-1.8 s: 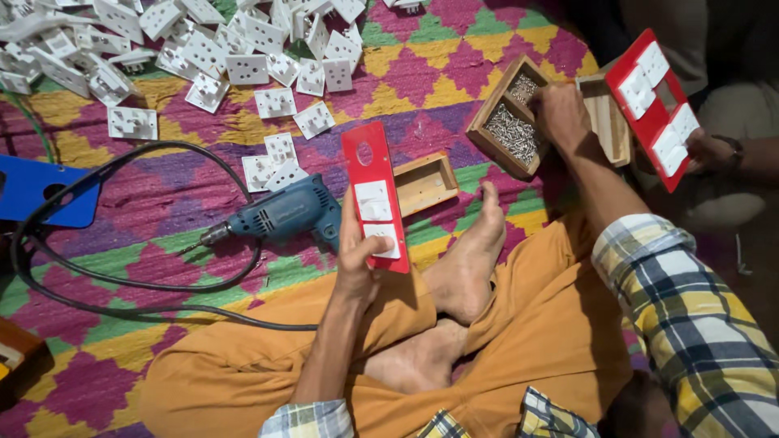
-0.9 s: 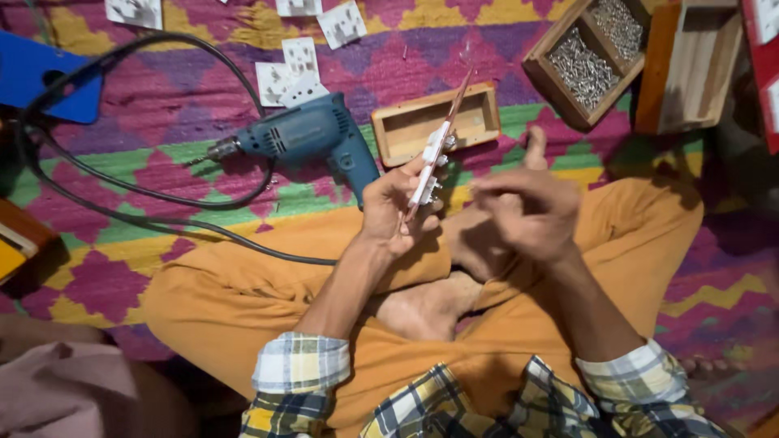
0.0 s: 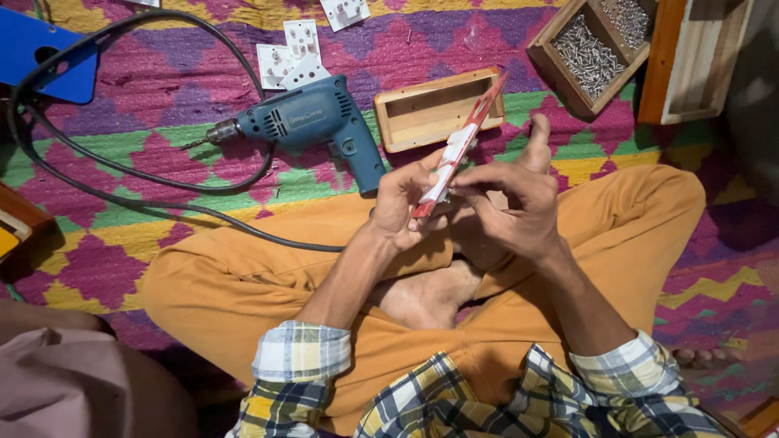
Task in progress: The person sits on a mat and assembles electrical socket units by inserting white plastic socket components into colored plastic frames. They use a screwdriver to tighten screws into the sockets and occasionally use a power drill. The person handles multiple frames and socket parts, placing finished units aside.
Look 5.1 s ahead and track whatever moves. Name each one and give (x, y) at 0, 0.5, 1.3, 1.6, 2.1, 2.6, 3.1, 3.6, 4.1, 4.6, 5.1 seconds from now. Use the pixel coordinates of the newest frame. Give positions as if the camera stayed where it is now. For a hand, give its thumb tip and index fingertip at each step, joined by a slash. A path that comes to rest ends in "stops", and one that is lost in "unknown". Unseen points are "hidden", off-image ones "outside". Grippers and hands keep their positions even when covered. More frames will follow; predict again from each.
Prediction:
red faceplate with white socket and switch: (460, 146) (452, 146) (448, 144) (443, 142) (448, 146) (467, 146) (457, 125) (453, 134) (457, 140) (460, 125) (462, 100)
wooden box with orange sides: (438, 108) (438, 108) (438, 108) (438, 108) (438, 108) (438, 108) (438, 108) (438, 108) (438, 108) (438, 108) (480, 64)
left hand: (433, 174)/(469, 144) (425, 171)/(459, 150) (422, 170)/(456, 138) (421, 167)/(451, 143) (420, 175)/(455, 145) (468, 200)/(446, 131) (431, 138)/(479, 135) (435, 147)/(452, 174) (461, 163)/(453, 137) (442, 173)/(429, 85) (439, 148)/(423, 73)
right hand: (459, 185)/(462, 180) (461, 196)/(456, 178) (465, 190)/(450, 175) (454, 196)/(443, 179) (465, 190)/(449, 178) (542, 115)/(534, 117) (477, 197)/(480, 170) (450, 186)/(445, 171) (488, 154)/(491, 147) (516, 123)/(519, 101) (518, 110)/(523, 87)

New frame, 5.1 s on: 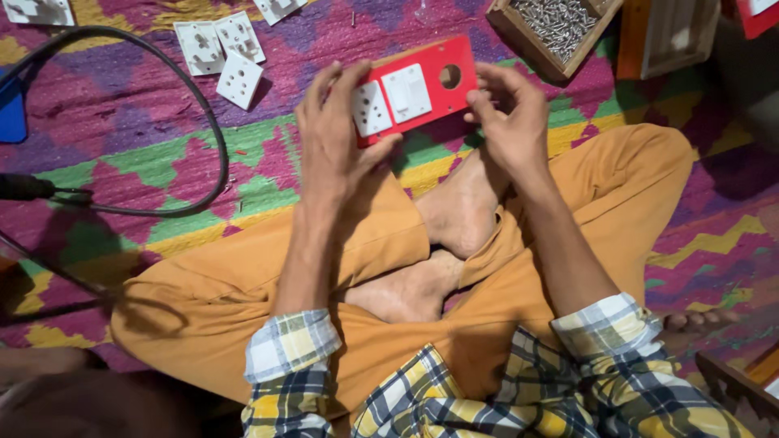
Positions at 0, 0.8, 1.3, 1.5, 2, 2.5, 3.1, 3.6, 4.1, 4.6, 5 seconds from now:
red faceplate with white socket and switch: (409, 91) (321, 378) outside outside outside outside outside outside outside stops
wooden box with orange sides: (408, 58) outside outside outside outside outside outside (345, 422) (352, 394) stops
left hand: (393, 144)/(358, 70) outside/(331, 418) outside outside outside outside outside outside outside outside outside
right hand: (471, 93)/(475, 67) (446, 146)/(451, 124) (458, 126)/(472, 101) (459, 132)/(477, 108) (464, 121)/(468, 97) (462, 122)/(474, 101) (443, 142)/(463, 118) (379, 173)/(395, 163) (425, 140)/(457, 143) (430, 134)/(461, 135) (441, 129)/(465, 128)

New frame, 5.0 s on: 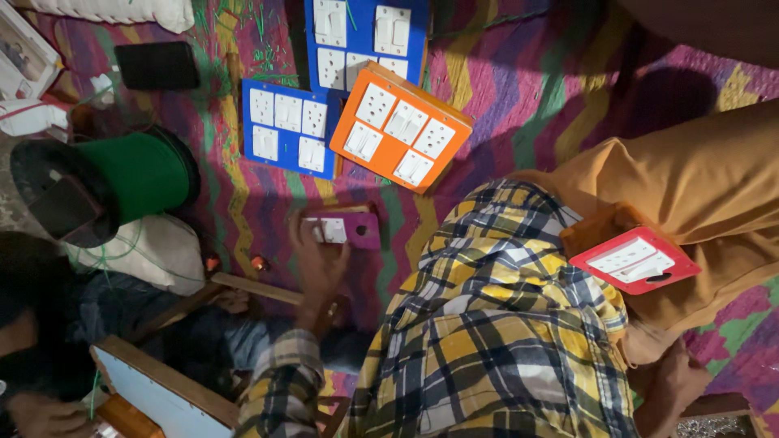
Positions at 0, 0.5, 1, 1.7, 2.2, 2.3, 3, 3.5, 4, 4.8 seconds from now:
red faceplate with white socket and switch: (633, 260) (633, 260) (633, 260) (633, 260) (668, 288) (687, 292) outside outside outside outside
wooden box with orange sides: (605, 226) (605, 226) (605, 226) (605, 226) (696, 267) (716, 275) outside outside outside outside
left hand: (347, 241)/(321, 219) (345, 244)/(332, 228) (345, 245)/(326, 231) (484, 234)/(498, 194) (625, 272)/(673, 227) (629, 270)/(690, 239) (735, 280)/outside (737, 280)/outside outside outside
right hand: (679, 334)/(665, 348) (678, 339)/(672, 350) (676, 343)/(672, 354) (669, 351)/(652, 354) (682, 355)/(667, 356) (677, 351)/(662, 353) (683, 339)/(667, 346) (689, 324)/(700, 334) (715, 288)/(744, 310) (726, 294)/(733, 290)

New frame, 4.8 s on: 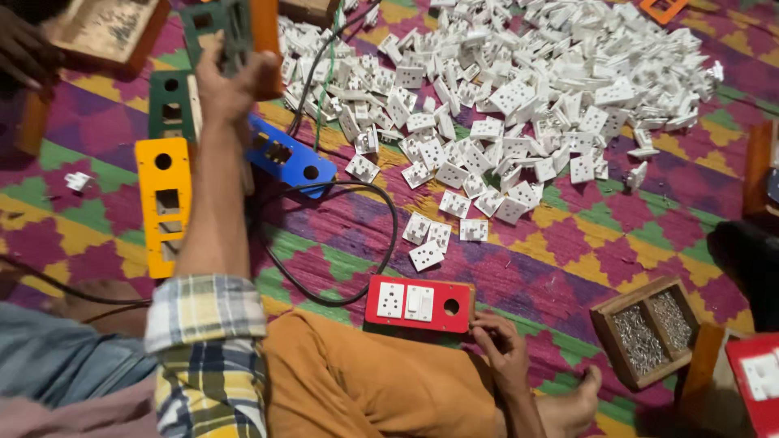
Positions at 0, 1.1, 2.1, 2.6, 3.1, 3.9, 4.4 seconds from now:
dark green faceplate: (234, 34) (527, 346) (444, 229) (490, 239) (509, 287) (518, 323) (513, 343)
wooden box with orange sides: (265, 43) (537, 318) (510, 318) stops
white square socket: hidden hidden hidden (458, 268) (475, 297) (484, 326) (483, 343)
left hand: (274, 62)/(240, 35) (473, 335)/(495, 298) (391, 231)/(406, 216) (434, 259)/(449, 234) (469, 291)/(478, 268) (485, 323)/(488, 313) (484, 338)/(488, 326)
right hand: (478, 330)/(475, 320) (602, 372)/(603, 337) (496, 221)/(499, 202) (477, 282)/(479, 278) (618, 342)/(627, 333) (534, 353)/(543, 344) (488, 351)/(497, 341)

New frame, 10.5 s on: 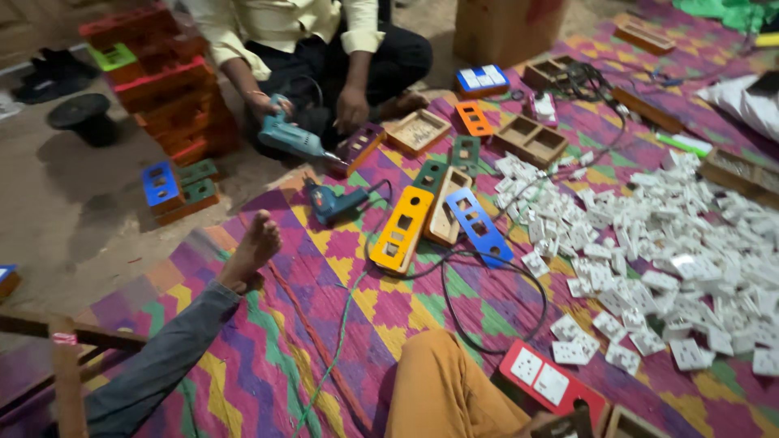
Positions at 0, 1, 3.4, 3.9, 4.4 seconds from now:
dark green faceplate: (562, 426) outside (549, 348) (580, 436) outside
white square socket: hidden outside (552, 375) outside outside
left hand: (265, 210)/(269, 217) (553, 431)/outside (548, 362)/(545, 345) outside/(583, 436) outside

